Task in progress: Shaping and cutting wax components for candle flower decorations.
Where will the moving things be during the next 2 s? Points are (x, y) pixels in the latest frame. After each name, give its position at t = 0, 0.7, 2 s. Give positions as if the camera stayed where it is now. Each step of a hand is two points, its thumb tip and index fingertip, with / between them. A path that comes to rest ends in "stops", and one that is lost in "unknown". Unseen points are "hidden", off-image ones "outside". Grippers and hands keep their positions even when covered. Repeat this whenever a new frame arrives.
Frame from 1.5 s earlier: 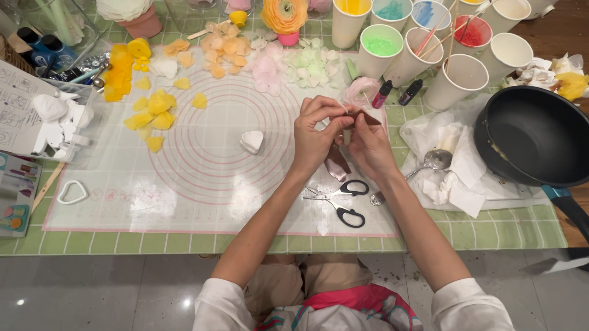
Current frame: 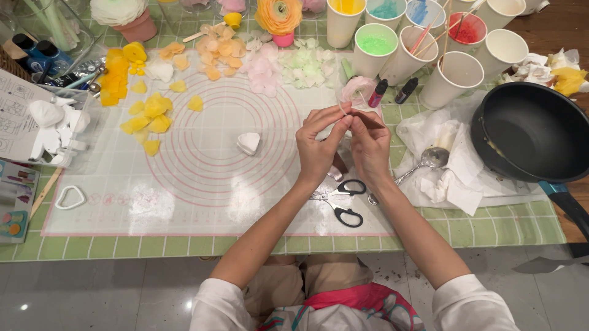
thin brown wax sheet: (364, 118) (362, 118) (349, 111)
left hand: (348, 121)/(349, 110) (348, 121)/(347, 108) (333, 111)/(333, 104)
right hand: (359, 120)/(355, 113) (357, 119)/(354, 113) (364, 117)/(344, 99)

